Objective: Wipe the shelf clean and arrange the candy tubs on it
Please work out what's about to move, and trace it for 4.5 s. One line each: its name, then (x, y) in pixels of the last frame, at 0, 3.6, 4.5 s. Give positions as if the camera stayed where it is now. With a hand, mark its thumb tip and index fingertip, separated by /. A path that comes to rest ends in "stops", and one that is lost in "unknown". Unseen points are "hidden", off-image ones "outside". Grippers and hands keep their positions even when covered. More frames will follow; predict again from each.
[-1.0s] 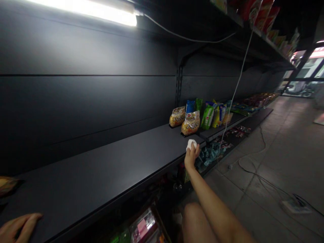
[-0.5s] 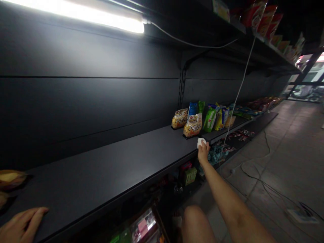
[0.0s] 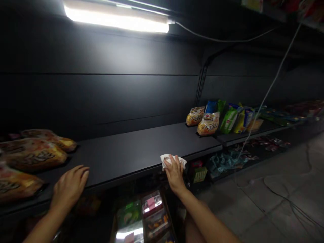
white wiping cloth: (172, 161) (199, 180) hidden
left hand: (86, 174)/(86, 169) outside outside
right hand: (168, 169)/(164, 161) (198, 173)/(198, 171) unknown

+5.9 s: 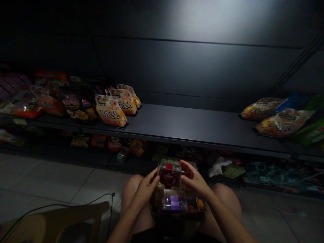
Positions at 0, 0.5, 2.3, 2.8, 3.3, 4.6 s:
red candy tub: (170, 173) (170, 158) (160, 102) stops
purple candy tub: (174, 202) (174, 202) (174, 202) (174, 202) (174, 200) (159, 163)
left hand: (160, 176)/(161, 167) (159, 161)/(159, 154) (158, 105)/(154, 98) (157, 154)/(158, 146) (166, 211)/(164, 189) (150, 157)/(145, 149)
right hand: (181, 176)/(180, 161) (181, 149)/(180, 148) (165, 108)/(167, 101) (184, 150)/(180, 148) (190, 212)/(182, 188) (170, 166)/(170, 154)

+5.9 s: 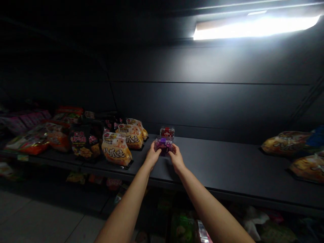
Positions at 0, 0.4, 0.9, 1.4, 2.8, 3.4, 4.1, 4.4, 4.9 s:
pink candy tub: (204, 233) (204, 233) (204, 233) (213, 238) (166, 176) (159, 163) stops
left hand: (161, 149)/(157, 139) (162, 174)/(160, 161) outside outside/(198, 241) (158, 188)/(153, 172) (154, 168)/(149, 157) (166, 217)/(164, 198) outside outside
right hand: (169, 152)/(171, 143) (187, 171)/(183, 163) outside outside/(225, 233) (178, 193)/(180, 171) (166, 176)/(170, 159) (207, 210)/(200, 200) outside outside

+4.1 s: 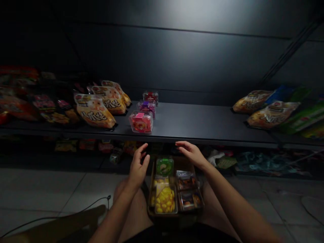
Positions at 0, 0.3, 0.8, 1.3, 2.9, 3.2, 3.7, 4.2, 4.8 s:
orange and purple candy tub: (186, 181) (186, 181) (188, 175) (185, 147) (171, 96) stops
orange and purple candy tub: (190, 200) (190, 200) (190, 200) (190, 200) (190, 200) (190, 200) (190, 200) (187, 190) (182, 177)
left hand: (148, 155)/(146, 145) (175, 186)/(173, 176) (181, 183)/(178, 172) (177, 158)/(175, 146) (174, 102)/(167, 94) (183, 117)/(184, 110) (177, 202)/(176, 186) (180, 189)/(177, 176) (172, 174)/(170, 168)
right hand: (180, 148)/(176, 144) (203, 180)/(195, 169) (201, 183)/(195, 167) (199, 148)/(195, 142) unknown

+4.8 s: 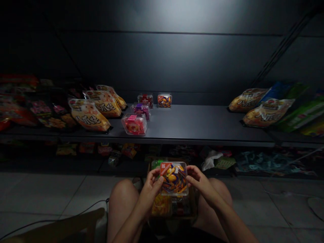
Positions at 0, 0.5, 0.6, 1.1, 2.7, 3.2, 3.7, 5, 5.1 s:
orange and purple candy tub: (174, 178) (171, 159) (170, 151) (166, 127) (162, 111) stops
green candy tub: (158, 165) (158, 165) (158, 165) (158, 165) (158, 165) (159, 169) (161, 171) (160, 164) (160, 164)
left hand: (161, 176)/(161, 170) (159, 165)/(158, 156) (159, 161)/(157, 150) (161, 138)/(154, 127) (153, 164)/(151, 155) unknown
right hand: (186, 176)/(185, 171) (184, 161)/(180, 157) (182, 157)/(179, 151) (175, 137)/(177, 126) (170, 148)/(167, 144) (165, 176)/(165, 165) (167, 177)/(167, 166) (173, 170)/(171, 160) (174, 170)/(171, 159)

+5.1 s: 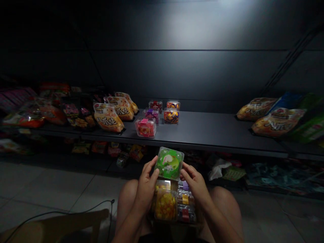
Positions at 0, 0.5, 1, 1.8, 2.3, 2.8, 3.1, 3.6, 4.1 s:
green candy tub: (169, 163) (172, 166) (170, 173) (170, 160) (168, 142) (168, 132) (169, 129) stops
left hand: (158, 169)/(156, 158) (158, 167)/(150, 157) (158, 171)/(162, 162) (160, 169)/(156, 158) (162, 153)/(157, 142) (166, 141)/(159, 132) (167, 136)/(161, 128) (165, 140)/(159, 130) (163, 197)/(162, 182)
right hand: (182, 170)/(179, 161) (184, 169)/(183, 152) (191, 156)/(184, 151) (179, 167)/(180, 153) (177, 149)/(179, 138) (174, 139)/(177, 128) (174, 136)/(177, 125) (176, 136)/(181, 126) (171, 220)/(165, 194)

